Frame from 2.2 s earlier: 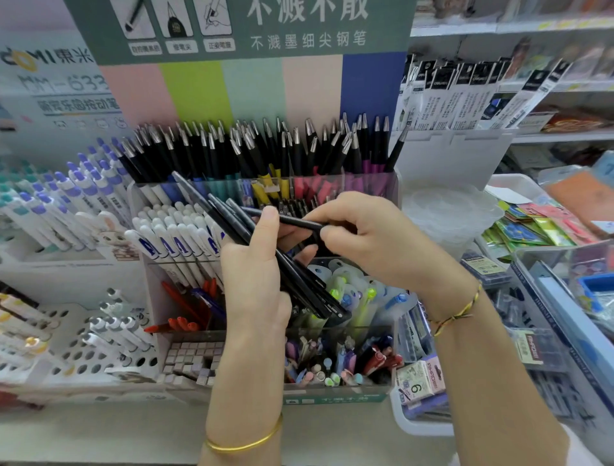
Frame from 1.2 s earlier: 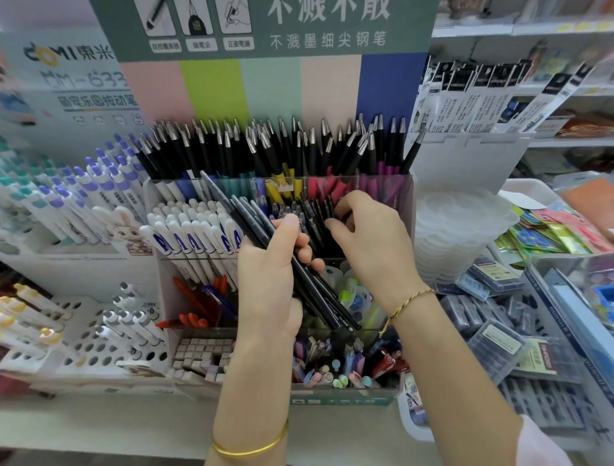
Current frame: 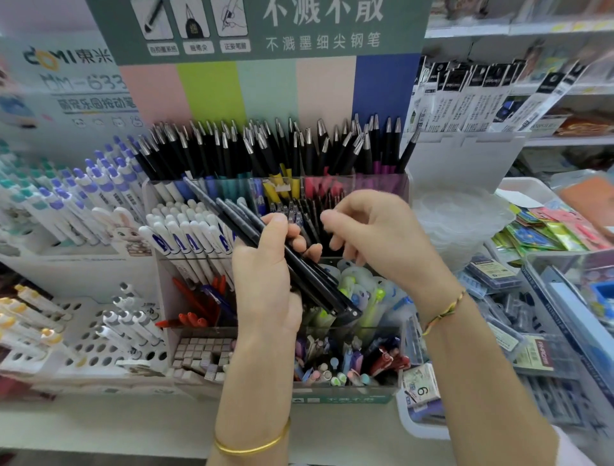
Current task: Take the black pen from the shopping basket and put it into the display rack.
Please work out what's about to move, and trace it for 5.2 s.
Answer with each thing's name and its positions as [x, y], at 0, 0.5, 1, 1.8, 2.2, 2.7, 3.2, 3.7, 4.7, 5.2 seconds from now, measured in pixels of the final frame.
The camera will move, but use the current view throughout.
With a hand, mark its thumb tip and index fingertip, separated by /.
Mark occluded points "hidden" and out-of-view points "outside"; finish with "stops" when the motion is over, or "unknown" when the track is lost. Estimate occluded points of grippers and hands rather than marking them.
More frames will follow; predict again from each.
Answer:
bunch of black pens: [283, 255] [262, 242] [273, 252] [299, 262] [273, 255] [291, 258] [300, 259] [260, 244] [306, 260] [273, 249]
black pen: hidden [288, 222] [348, 168] hidden hidden hidden hidden hidden hidden hidden
black pen: hidden hidden hidden [317, 247] [361, 193] hidden hidden hidden hidden hidden
black pen: hidden hidden hidden hidden hidden hidden [322, 269] [363, 195] hidden hidden
black pen: hidden hidden hidden hidden hidden hidden hidden hidden [322, 260] [373, 190]
left hand: [283, 215]/[284, 218] [263, 208]/[286, 197] [278, 212]/[286, 204] [313, 226]/[320, 212] [281, 224]/[292, 206] [305, 229]/[314, 222] [321, 233]/[330, 221] [278, 221]/[294, 214] [328, 235]/[345, 232] [294, 233]/[311, 228]
right hand: [322, 211]/[327, 227] [299, 232]/[302, 248] [338, 191]/[343, 191] [312, 189]/[308, 213] [387, 142]/[374, 161] [321, 208]/[335, 213] [318, 197]/[318, 220] [384, 145]/[376, 159] [313, 197]/[312, 214] [398, 141]/[389, 154]

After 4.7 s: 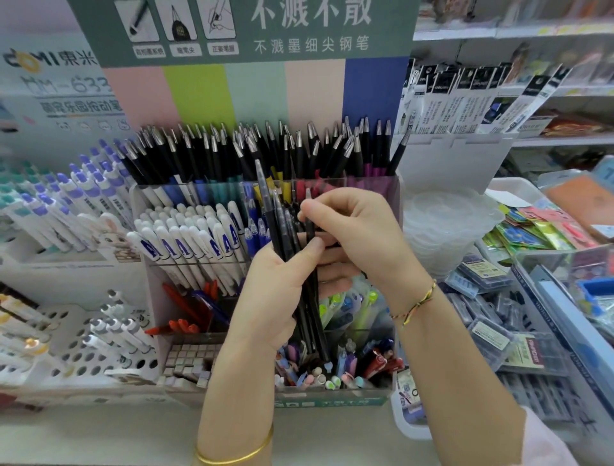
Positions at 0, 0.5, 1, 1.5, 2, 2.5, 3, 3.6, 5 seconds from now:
bunch of black pens: [297, 264] [265, 254] [291, 263] [304, 264] [279, 264] [284, 254] [300, 262] [272, 239] hidden
black pen: [314, 264] [364, 194] hidden hidden hidden hidden hidden hidden hidden
black pen: hidden hidden hidden [311, 269] [348, 209] [353, 204] hidden hidden hidden
black pen: hidden hidden hidden hidden hidden hidden [310, 254] [352, 201] hidden
black pen: hidden hidden hidden hidden hidden hidden [302, 263] [279, 249] [346, 198]
black pen: hidden hidden hidden hidden hidden [275, 230] [291, 235] [264, 220] [281, 232]
left hand: [319, 239]/[337, 235] [286, 237]/[303, 231] [318, 244]/[329, 239] [334, 265]/[342, 248] [298, 253]/[324, 239] [301, 251]/[305, 237] [328, 264]/[318, 248] [288, 231]/[305, 227] [291, 244]/[309, 240]
right hand: [304, 201]/[304, 218] [388, 144]/[379, 157] [317, 216]/[335, 223] [300, 220]/[301, 232] [374, 150]/[369, 156] [369, 160]/[366, 158] [333, 210]/[340, 209] [371, 154]/[367, 163] [349, 171]/[349, 179]

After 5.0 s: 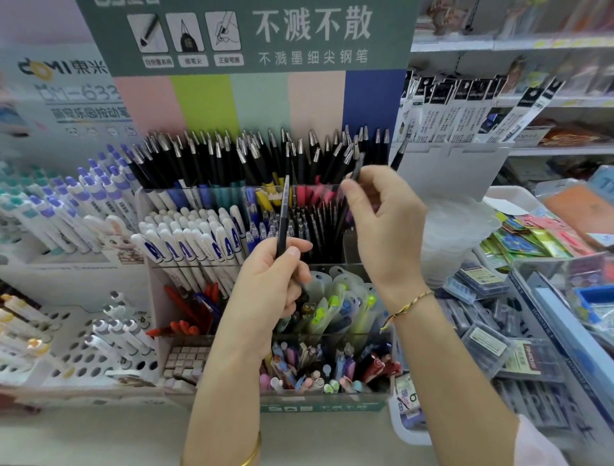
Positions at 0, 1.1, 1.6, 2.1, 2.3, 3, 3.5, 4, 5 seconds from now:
black pen: [282, 235] [323, 224] [330, 225] hidden hidden hidden hidden hidden hidden
left hand: [291, 247]/[309, 243] [318, 252]/[334, 239] [304, 255]/[308, 237] [278, 282]/[280, 260] [216, 338]/[214, 317] outside outside outside outside
right hand: [348, 178]/[348, 185] [335, 191]/[331, 193] [329, 214]/[330, 215] [317, 250]/[322, 250] [229, 310]/[232, 305] outside outside outside outside

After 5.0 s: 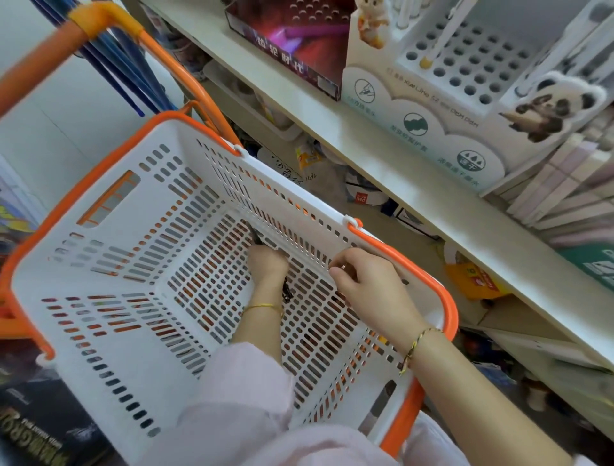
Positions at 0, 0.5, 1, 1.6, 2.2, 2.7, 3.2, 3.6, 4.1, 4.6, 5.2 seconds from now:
small bunch of black pens: [270, 261] [411, 245] outside outside outside hidden outside hidden hidden hidden hidden
left hand: [272, 252]/[263, 250] [480, 234]/[495, 227] unknown
right hand: [332, 264]/[325, 264] [498, 163]/[470, 203] unknown

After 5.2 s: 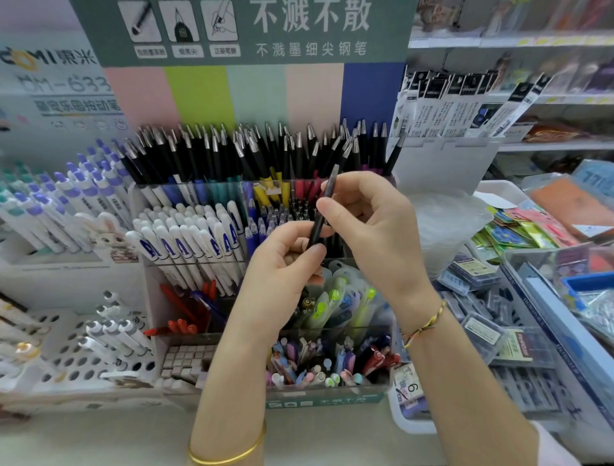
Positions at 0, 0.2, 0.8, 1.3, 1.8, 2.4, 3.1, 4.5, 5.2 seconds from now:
black pen: [319, 223] [352, 196] [326, 225] hidden hidden hidden hidden hidden hidden
left hand: [320, 246]/[331, 226] [309, 243]/[315, 224] [286, 236]/[294, 220] [281, 225]/[290, 204] [292, 221]/[298, 193] [331, 242]/[332, 192] [288, 236]/[289, 195] [366, 182]/[353, 165] [366, 161]/[360, 126]
right hand: [322, 194]/[321, 188] [364, 166]/[369, 161] [321, 222]/[332, 216] [328, 233]/[351, 200] [346, 226]/[349, 189] [372, 228]/[367, 185] [352, 242]/[350, 193] [380, 161]/[373, 151] [382, 153]/[385, 132]

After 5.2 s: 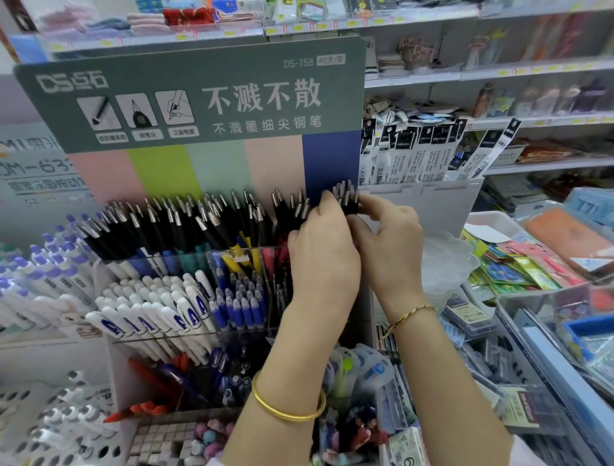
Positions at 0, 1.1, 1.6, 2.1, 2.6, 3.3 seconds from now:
left hand: [334, 224]/[326, 188] [330, 216]/[322, 213] [332, 216]/[326, 215] [341, 222]/[341, 218] [285, 231]/[259, 210] [271, 235]/[252, 208]
right hand: [351, 214]/[352, 191] [356, 210]/[356, 230] [358, 215]/[353, 235] [360, 214]/[363, 201] [363, 214]/[373, 193] [296, 226]/[301, 204]

